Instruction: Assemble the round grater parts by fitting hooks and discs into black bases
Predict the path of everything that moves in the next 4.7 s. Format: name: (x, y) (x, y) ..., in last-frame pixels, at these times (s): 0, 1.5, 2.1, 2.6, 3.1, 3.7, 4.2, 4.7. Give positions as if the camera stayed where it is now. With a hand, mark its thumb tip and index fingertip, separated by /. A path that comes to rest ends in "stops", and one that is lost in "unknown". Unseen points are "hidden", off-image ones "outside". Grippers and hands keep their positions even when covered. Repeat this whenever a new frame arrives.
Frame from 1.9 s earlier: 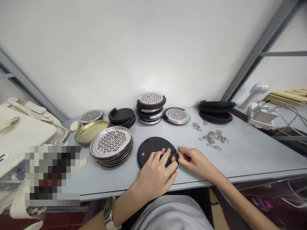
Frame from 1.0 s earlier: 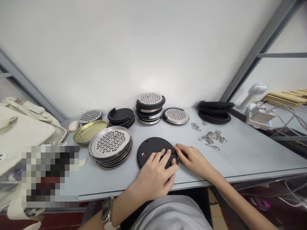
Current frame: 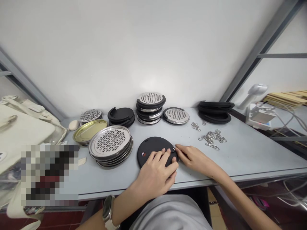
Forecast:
small metal hook: (175, 148) (177, 149) (177, 150) (177, 150) (177, 150) (177, 159) (179, 154) (181, 157)
right hand: (177, 149)/(178, 157) (178, 152)/(185, 157) (178, 150)/(186, 157) (177, 151)/(185, 157) (178, 152)/(185, 157) (179, 159)/(187, 164) (179, 151)/(183, 156) (182, 149)/(185, 156)

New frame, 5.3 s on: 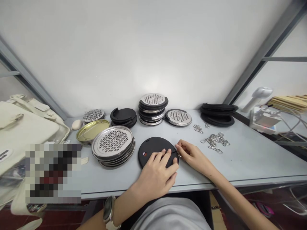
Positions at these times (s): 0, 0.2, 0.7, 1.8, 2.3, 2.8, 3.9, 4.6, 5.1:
right hand: (176, 145)/(180, 153) (175, 144)/(178, 152) (176, 146)/(178, 153) (176, 150)/(181, 156) stops

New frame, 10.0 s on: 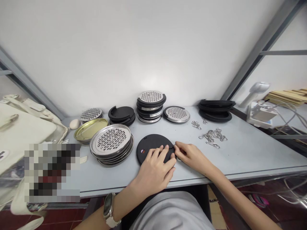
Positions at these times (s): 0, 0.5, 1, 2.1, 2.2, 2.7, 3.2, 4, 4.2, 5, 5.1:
small metal hook: (175, 148) (174, 146) (175, 147) (175, 146) (174, 146) (174, 145) (174, 146) (200, 135) (200, 133) hidden hidden
left hand: (173, 168)/(175, 156) (173, 170)/(176, 158) (174, 170)/(176, 158) (173, 170)/(176, 159) (174, 170)/(176, 158) (174, 171)/(176, 158) (174, 171)/(176, 158) (173, 170)/(175, 157) (173, 170)/(175, 157) (174, 173)/(176, 159) (177, 179)/(178, 162)
right hand: (176, 148)/(182, 154) (175, 146)/(179, 153) (175, 146)/(180, 154) (175, 147)/(179, 153) (175, 147)/(180, 153) (175, 146)/(179, 153) (175, 147)/(180, 153) (203, 135)/(203, 134) (205, 134)/(204, 131) (183, 146)/(177, 135) (180, 149)/(174, 137)

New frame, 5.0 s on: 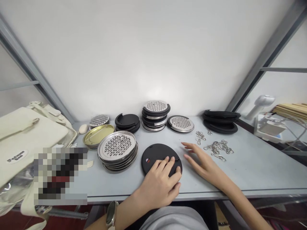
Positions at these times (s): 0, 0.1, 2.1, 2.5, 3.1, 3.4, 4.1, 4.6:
black round base with grater face: (162, 161) (164, 162) (182, 119) stops
left hand: (179, 184)/(181, 169) (182, 191)/(183, 173) (181, 191)/(177, 194) (181, 191)/(176, 195) (182, 191)/(177, 195) (182, 191)/(176, 194) (182, 191)/(177, 194) (180, 188)/(176, 192)
right hand: (188, 156)/(182, 144) (185, 160)/(179, 146) (190, 117)/(193, 122) (191, 118)/(192, 119) (193, 118)/(192, 119) (193, 117)/(191, 117) (187, 116)/(189, 121) (178, 124)/(188, 112)

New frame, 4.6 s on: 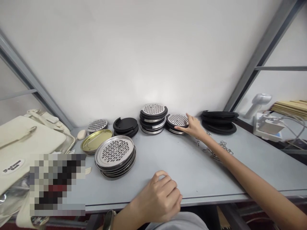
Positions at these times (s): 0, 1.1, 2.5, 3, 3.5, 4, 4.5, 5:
gold metal plate: (96, 141) (94, 137) (170, 160) stops
perforated silver disc: (97, 125) (97, 125) (97, 125) (97, 125) (100, 124) (106, 120) (116, 114) (164, 163)
left hand: (178, 193)/(174, 198) (80, 137)/(76, 140) (111, 117)/(111, 119) (97, 125)/(95, 122) (99, 123)/(97, 120) unknown
right hand: (176, 127)/(186, 114) (183, 124)/(184, 118) (185, 124)/(185, 117) (185, 123)/(185, 119) (185, 124)/(183, 121) (185, 124)/(184, 123) (185, 123)/(184, 120) (186, 122)/(184, 121)

